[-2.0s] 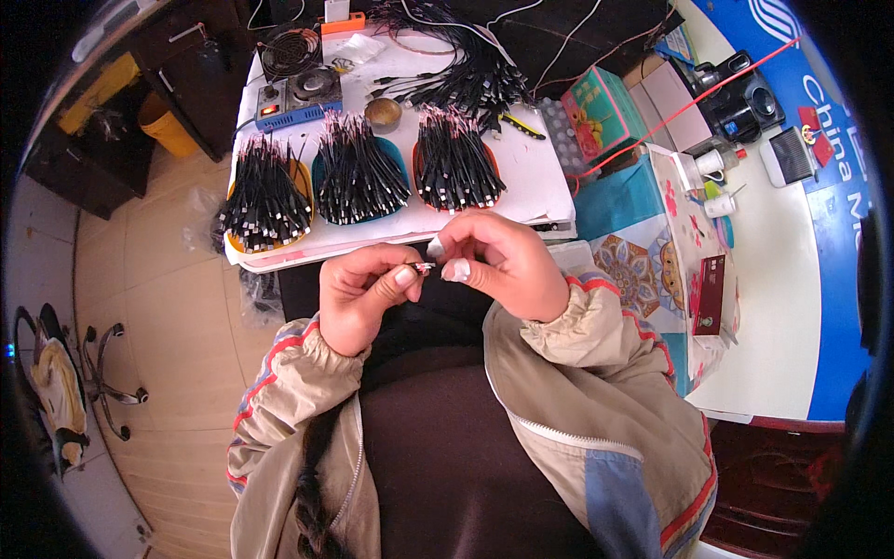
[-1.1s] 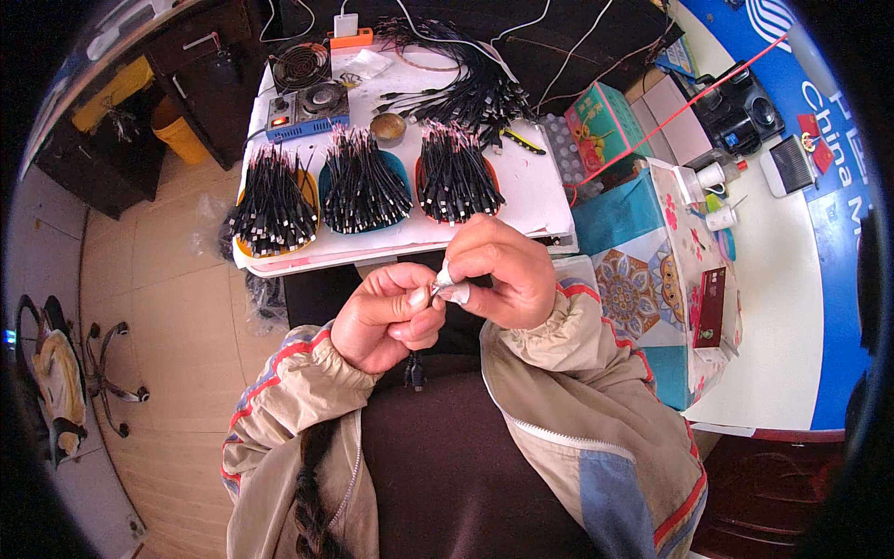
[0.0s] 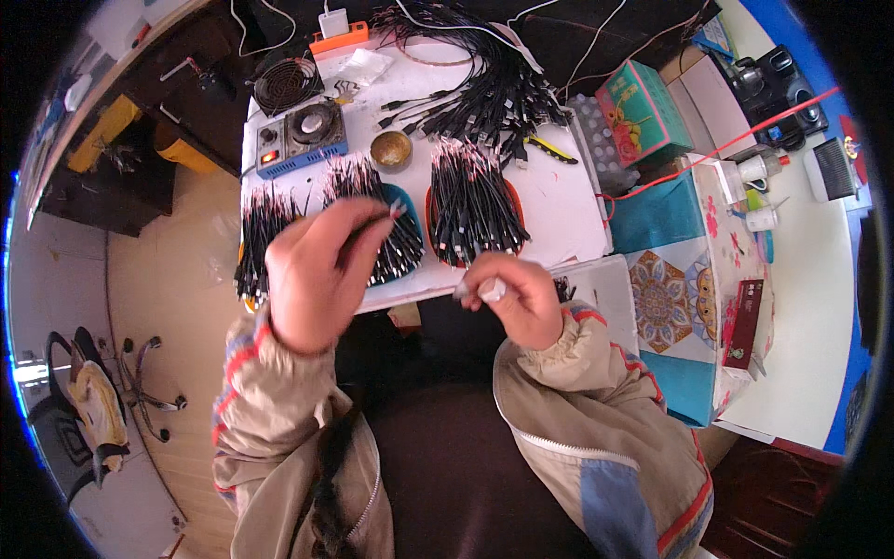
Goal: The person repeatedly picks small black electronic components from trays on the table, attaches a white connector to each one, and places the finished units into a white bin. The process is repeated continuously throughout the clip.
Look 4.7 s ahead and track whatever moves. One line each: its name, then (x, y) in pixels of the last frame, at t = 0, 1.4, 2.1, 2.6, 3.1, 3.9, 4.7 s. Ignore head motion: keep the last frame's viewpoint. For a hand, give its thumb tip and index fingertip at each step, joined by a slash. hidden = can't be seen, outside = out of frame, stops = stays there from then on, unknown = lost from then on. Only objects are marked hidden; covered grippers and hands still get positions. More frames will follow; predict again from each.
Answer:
black multi-head cable bundle: (384, 215) (324, 299) (322, 313) (324, 316) (323, 317) (643, 264) (553, 301)
left hand: (379, 230)/(377, 217) (374, 154)/(371, 152) (295, 136)/(290, 128) (292, 136)/(291, 128) (294, 133)/(291, 128) (444, 327)/(428, 251) (370, 318)/(372, 303)
right hand: (484, 289)/(464, 288) (453, 310)/(452, 313) (437, 344)/(437, 337) (436, 338)/(436, 331) (437, 339)/(438, 332) (592, 322)/(579, 303) (554, 308)/(557, 309)

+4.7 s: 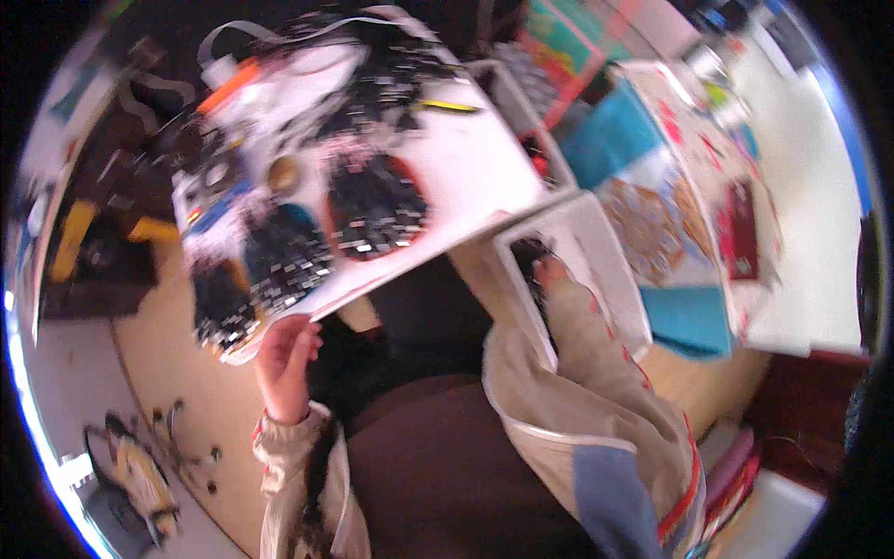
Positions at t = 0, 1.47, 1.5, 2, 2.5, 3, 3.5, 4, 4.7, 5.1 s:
short black cable: hidden (162, 289) (161, 290) (258, 339) (274, 334) (293, 362) (296, 359) (304, 342) (313, 299) (306, 299)
short black cable: hidden (305, 226) (304, 225) (262, 310) (274, 328) (294, 362) (297, 358) (305, 342) hidden hidden
left hand: (302, 334)/(303, 320) (166, 286)/(169, 279) (167, 290)/(170, 282) (237, 319)/(250, 307) (270, 341)/(285, 330) (283, 360)/(294, 357) (286, 362)/(303, 361) (300, 349)/(310, 331) (310, 311)/(322, 297) (305, 310)/(318, 297)
right hand: (532, 266)/(536, 266) (308, 215)/(320, 210) (306, 213)/(318, 208) (279, 324)/(285, 314) (295, 335)/(293, 318) (294, 338)/(292, 330) (292, 336)/(288, 332) (302, 327)/(303, 332) (374, 194)/(384, 184) (379, 179)/(389, 177)

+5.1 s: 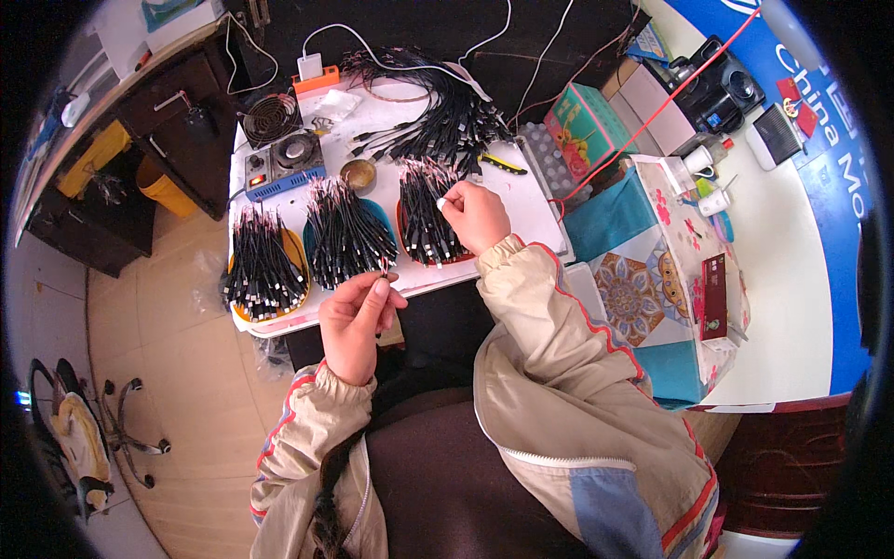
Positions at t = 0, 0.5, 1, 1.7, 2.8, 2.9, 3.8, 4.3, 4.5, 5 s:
short black cable: (384, 275) (392, 280) (408, 278) (429, 301) (396, 277) (393, 276) (344, 281) (392, 265) (404, 285) (407, 286)
short black cable: (439, 212) (410, 281) (416, 276) hidden hidden hidden hidden hidden hidden hidden
long black USB cable: hidden hidden hidden hidden (465, 105) (473, 92) (404, 251) (406, 267) (412, 283) hidden
left hand: (381, 284)/(394, 277) (386, 261)/(397, 246) (410, 287)/(413, 276) (420, 304)/(433, 310) (393, 282)/(404, 286) (386, 278)/(399, 284) (342, 285)/(353, 272) (389, 283)/(397, 274) (397, 289)/(411, 284) (403, 291)/(415, 291)
right hand: (445, 204)/(452, 205) (412, 273)/(416, 271) (425, 278)/(423, 263) (441, 288)/(425, 283) (458, 95)/(467, 107) (468, 81)/(474, 92) (419, 258)/(408, 253) (418, 271)/(420, 258) (426, 271)/(422, 263) (423, 276)/(425, 271)

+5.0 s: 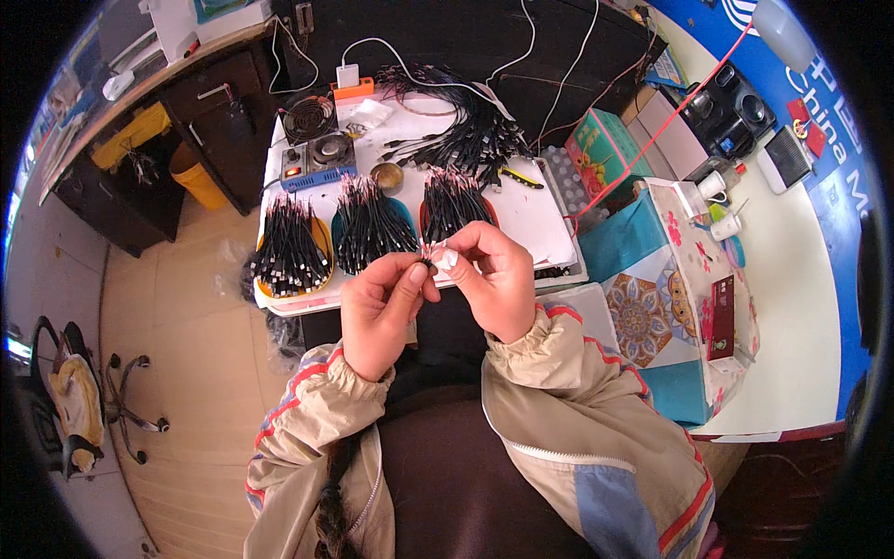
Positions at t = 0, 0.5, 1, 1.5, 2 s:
short black cable: (425, 264) (422, 271) (430, 281) (432, 286) (425, 278)
left hand: (421, 268)/(431, 270) (416, 272)/(429, 276) (424, 282)/(437, 287) (426, 288)/(437, 292) (421, 280)/(435, 284)
right hand: (440, 254)/(442, 252) (444, 259)/(437, 255) (446, 264)/(435, 259) (439, 265)/(429, 263) (429, 261)/(423, 255)

